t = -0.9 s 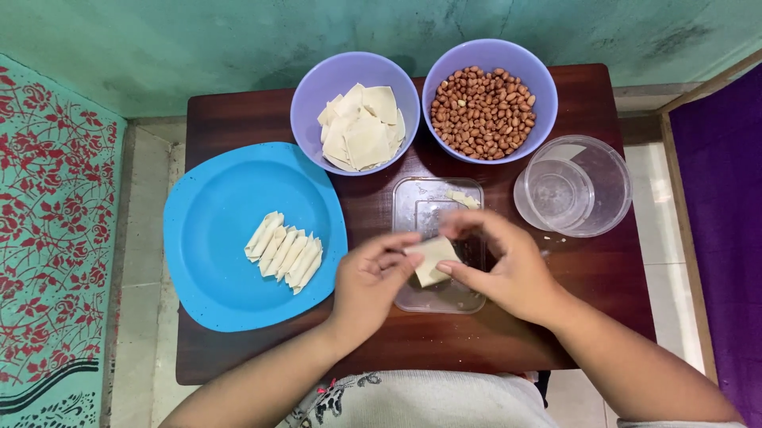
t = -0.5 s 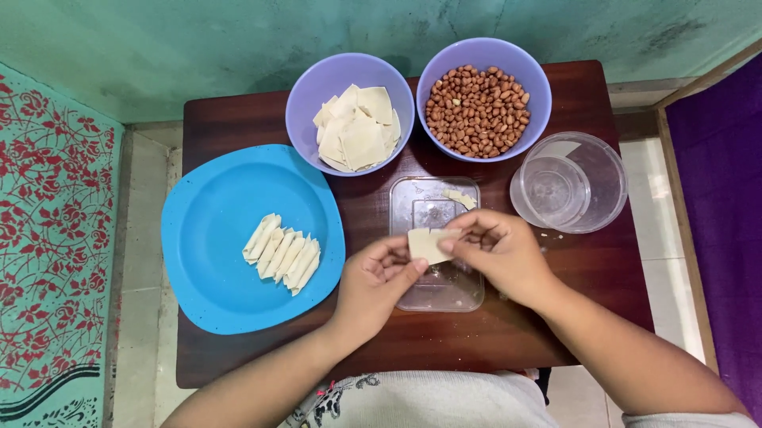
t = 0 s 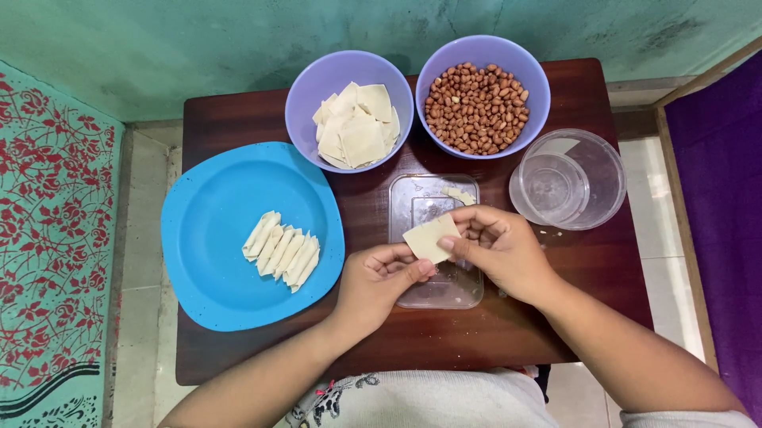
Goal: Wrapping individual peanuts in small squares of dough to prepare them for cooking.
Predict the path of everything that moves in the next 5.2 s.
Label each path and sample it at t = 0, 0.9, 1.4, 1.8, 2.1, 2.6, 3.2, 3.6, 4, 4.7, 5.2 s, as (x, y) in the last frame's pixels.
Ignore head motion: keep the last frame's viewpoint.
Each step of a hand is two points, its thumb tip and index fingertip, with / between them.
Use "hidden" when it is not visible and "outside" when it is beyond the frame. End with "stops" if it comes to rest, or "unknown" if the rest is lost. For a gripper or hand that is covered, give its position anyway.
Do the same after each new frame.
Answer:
small square of dough: (432, 239) (430, 244) (438, 246) (424, 251) (428, 267) (428, 242) (426, 247) (428, 244) (427, 242) (438, 257) (425, 240)
left hand: (429, 266)/(426, 255) (414, 252)/(419, 246) (419, 256)/(435, 252) (414, 254)/(424, 248) (419, 265)/(430, 259) (412, 254)/(412, 239) (405, 242)/(412, 230) (427, 264)/(417, 223) (429, 272)/(410, 215) stops
right hand: (445, 247)/(441, 223) (445, 239)/(437, 235) (448, 252)/(449, 244) (425, 285)/(433, 259) (440, 252)/(432, 238) (447, 250)/(441, 235) (444, 244)/(436, 235) (448, 246)/(439, 240) (448, 246)/(440, 241) (446, 238)/(441, 237) (436, 258)/(431, 204)

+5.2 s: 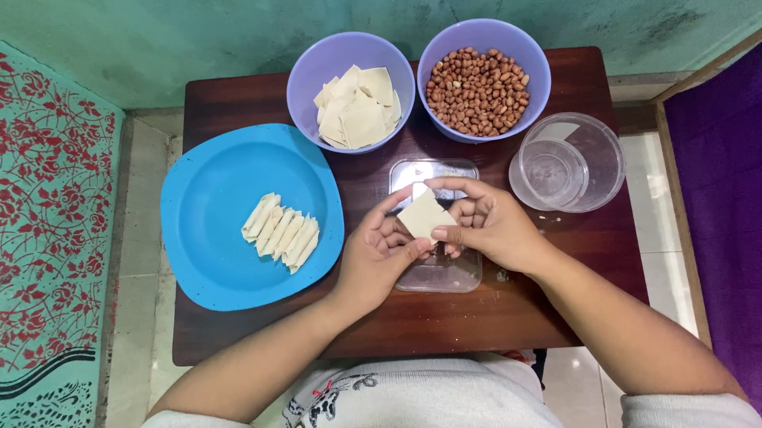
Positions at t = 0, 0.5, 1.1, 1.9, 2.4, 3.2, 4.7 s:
small square of dough: (426, 218) (430, 229) (439, 238) (431, 227) (432, 223) (430, 223) (432, 216)
left hand: (430, 245)/(408, 189) (409, 227)/(398, 186) (433, 256)/(413, 192) (412, 231)/(400, 188) (406, 225)/(398, 186) (411, 226)/(403, 187) (415, 223)/(408, 178)
right hand: (437, 235)/(433, 183) (443, 248)/(433, 176) (442, 219)/(439, 172) (442, 236)/(435, 176) (440, 234)/(437, 172) (436, 232)/(433, 177) (445, 227)/(435, 187)

